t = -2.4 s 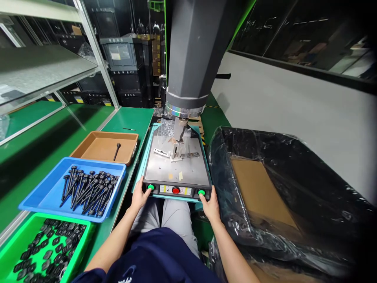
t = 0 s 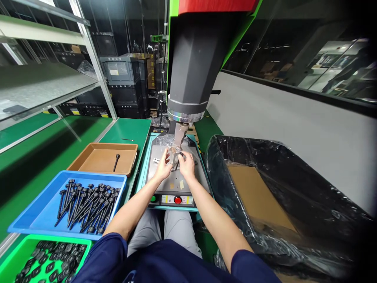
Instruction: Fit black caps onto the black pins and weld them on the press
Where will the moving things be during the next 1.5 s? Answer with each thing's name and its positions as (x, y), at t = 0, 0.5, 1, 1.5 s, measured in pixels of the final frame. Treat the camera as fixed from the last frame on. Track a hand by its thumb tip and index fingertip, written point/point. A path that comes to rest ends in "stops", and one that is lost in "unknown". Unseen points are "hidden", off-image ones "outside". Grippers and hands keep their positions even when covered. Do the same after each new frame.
black pin with cap: (176, 158) (197, 183) hidden hidden
left hand: (173, 164)/(167, 148) (170, 183)/(167, 171) (164, 202)/(161, 190) (165, 202)/(165, 194)
right hand: (179, 155)/(180, 152) (201, 182)/(196, 173) unknown

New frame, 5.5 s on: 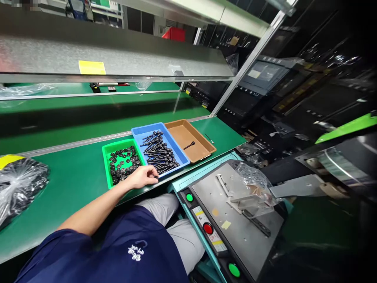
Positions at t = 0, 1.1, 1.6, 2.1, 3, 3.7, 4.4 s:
black pin with cap: hidden outside (232, 224) (229, 226) (229, 232) (224, 239) (250, 215)
left hand: (158, 182)/(157, 178) (197, 192)/(197, 190) (230, 224)/(227, 210) (227, 231)/(230, 224) (225, 232)/(240, 232) (222, 224)/(235, 222) (254, 202)/(254, 188)

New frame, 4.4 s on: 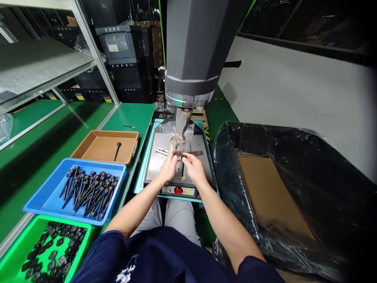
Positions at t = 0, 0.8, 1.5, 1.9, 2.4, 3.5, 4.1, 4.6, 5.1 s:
black pin with cap: (183, 165) (179, 147) stops
left hand: (176, 156)/(172, 145) (174, 149)/(164, 140) (177, 150)/(170, 138) (177, 151)/(170, 138) (179, 153)/(173, 140) (180, 160)/(176, 147) (177, 164)/(177, 155) (146, 183)/(142, 175) (150, 187)/(146, 181)
right hand: (182, 157)/(182, 153) (183, 142)/(183, 138) (178, 139)/(180, 135) (178, 139)/(179, 136) unknown

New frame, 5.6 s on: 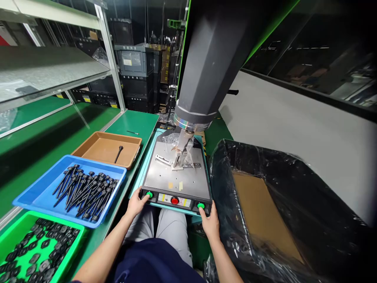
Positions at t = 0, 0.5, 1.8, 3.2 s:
black pin with cap: (177, 157) (177, 157) (183, 152) (167, 185)
clear plastic film: (178, 144) (178, 144) (172, 142) (175, 154)
right hand: (201, 207)/(212, 200) (201, 208)/(209, 200) (181, 151)/(183, 146) (166, 195)/(167, 184)

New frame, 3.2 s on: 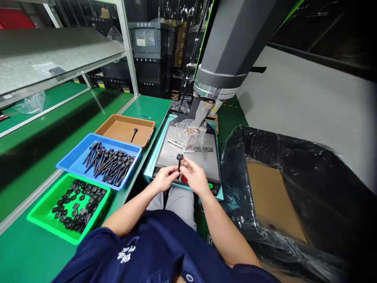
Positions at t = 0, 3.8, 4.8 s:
black pin with cap: (179, 163) (228, 166) (182, 174)
left hand: (181, 172)/(183, 173) (144, 169)/(146, 166) (184, 171)/(183, 169)
right hand: (180, 168)/(181, 159) (217, 172)/(217, 174) (188, 182)/(183, 177)

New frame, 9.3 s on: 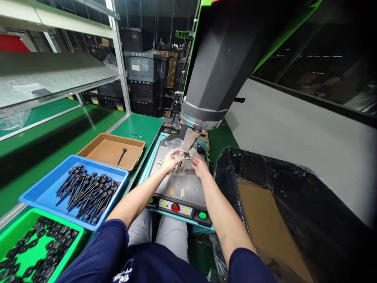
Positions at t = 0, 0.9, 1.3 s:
clear plastic film: (178, 147) (188, 154) (187, 156)
right hand: (193, 157)/(194, 153) (207, 165)/(207, 163) (210, 168)/(209, 170)

